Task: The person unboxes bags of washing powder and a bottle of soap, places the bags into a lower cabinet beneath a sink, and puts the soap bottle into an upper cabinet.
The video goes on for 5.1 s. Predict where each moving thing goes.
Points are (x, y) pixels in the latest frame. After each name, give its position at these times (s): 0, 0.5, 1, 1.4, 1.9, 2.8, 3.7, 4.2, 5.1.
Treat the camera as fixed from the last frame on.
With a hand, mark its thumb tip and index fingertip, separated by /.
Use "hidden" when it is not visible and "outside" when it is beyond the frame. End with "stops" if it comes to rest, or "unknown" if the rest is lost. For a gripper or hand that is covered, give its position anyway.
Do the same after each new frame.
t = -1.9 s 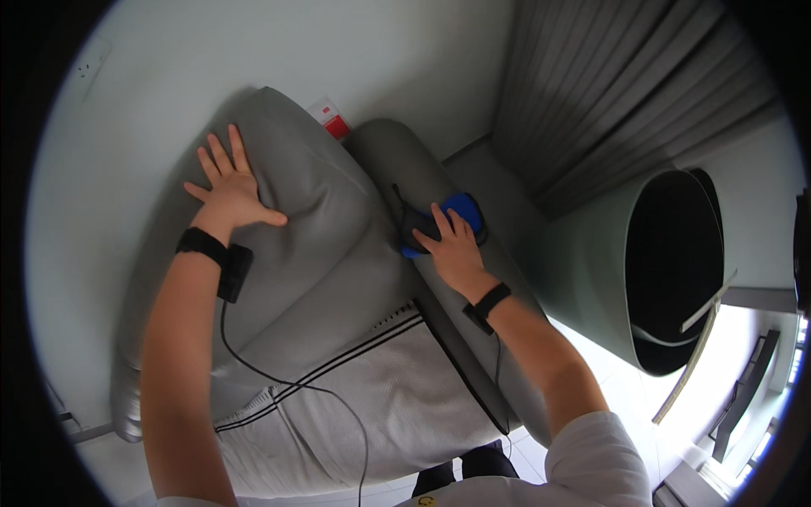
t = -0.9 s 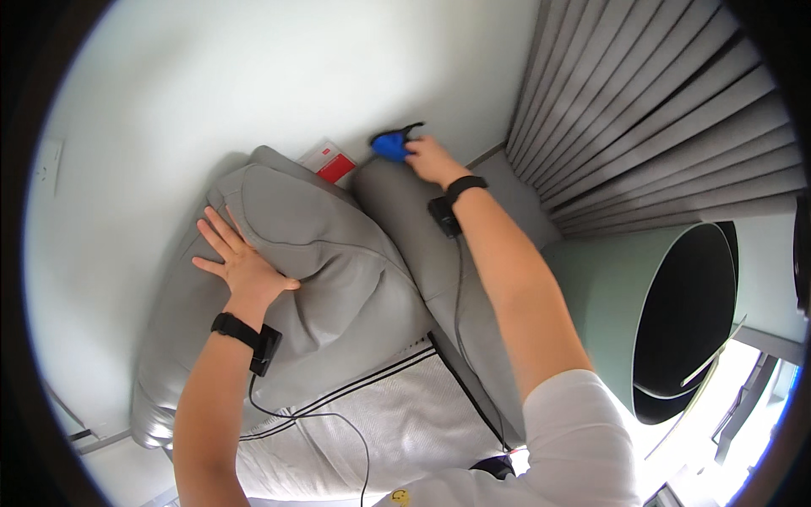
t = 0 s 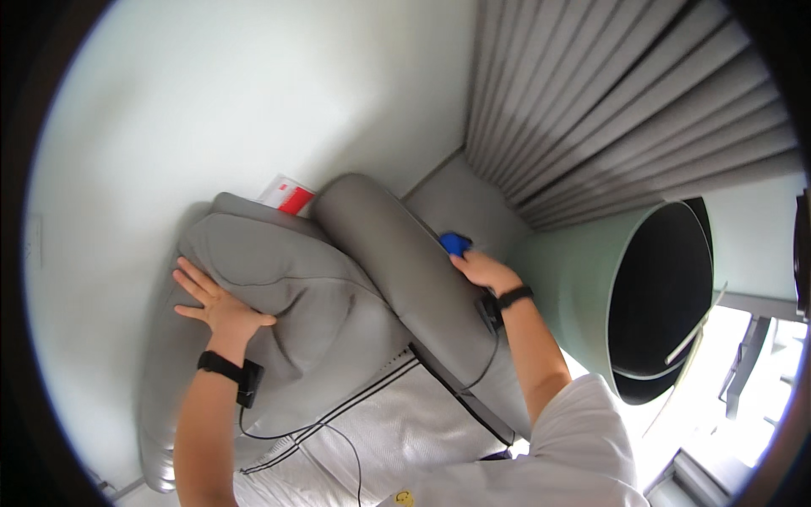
blue and gray cleaning cloth: (455, 245) (417, 191) (503, 301) (544, 363) (508, 337) (508, 265) (434, 265) (407, 278) (413, 276)
left hand: (270, 322)/(194, 259) (302, 323)/(240, 254) (214, 267)/(163, 209) (178, 221)/(142, 175) (147, 176)/(121, 145) (409, 250)/(377, 181) (338, 194)/(313, 113) (287, 240)/(270, 138) (235, 269)/(199, 136)
right hand: (452, 257)/(462, 261) (411, 204)/(426, 196) (491, 313)/(507, 322) (535, 369)/(542, 375) (503, 350)/(507, 350) (473, 272)/(504, 272) (410, 281)/(412, 289) (379, 307)/(395, 294) (395, 291)/(404, 279)

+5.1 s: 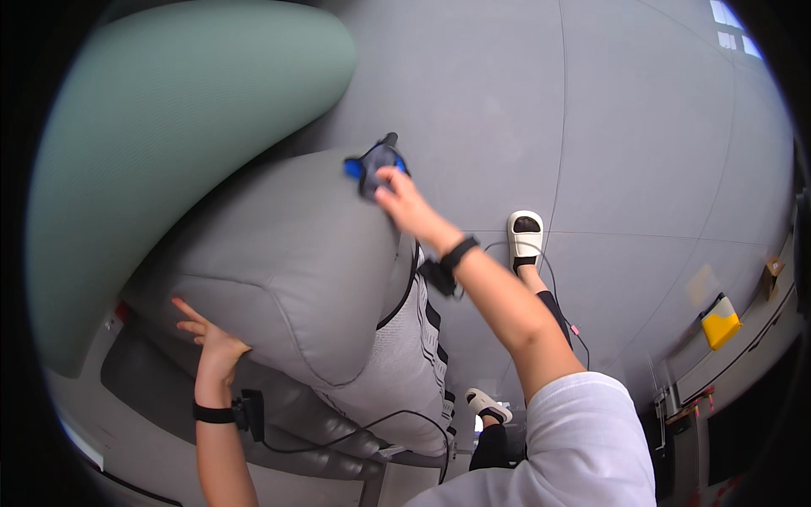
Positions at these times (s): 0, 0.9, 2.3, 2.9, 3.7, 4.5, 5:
blue and gray cleaning cloth: (378, 167) (370, 196) (365, 261) (427, 194) (364, 157) (367, 180) (420, 197)
left hand: (266, 321)/(175, 302) (216, 307)/(154, 291) (216, 282)/(166, 265) (229, 236)/(165, 222) (190, 152)/(145, 162) (203, 186)/(157, 181) (218, 209)/(165, 207)
right hand: (376, 195)/(377, 176) (361, 209)/(372, 209) (361, 292)/(356, 270) (433, 198)/(430, 182) (372, 170)/(361, 157) (377, 191)/(360, 180) (417, 223)/(419, 220)

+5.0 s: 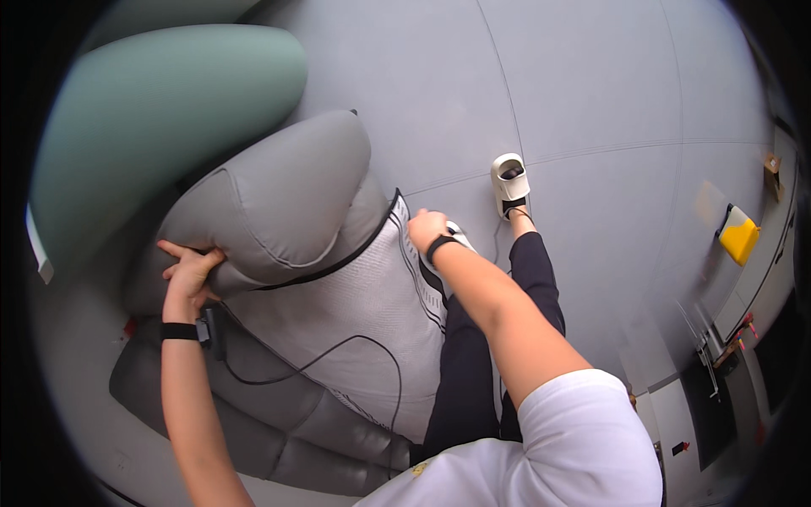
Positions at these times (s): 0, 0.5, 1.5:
blue and gray cleaning cloth: (413, 204) (457, 212) (522, 63)
left hand: (220, 240)/(170, 246) (256, 240)/(181, 241) (491, 91)/(380, 75)
right hand: (416, 230)/(417, 228) (442, 219)/(443, 216) (541, 80)/(515, 62)

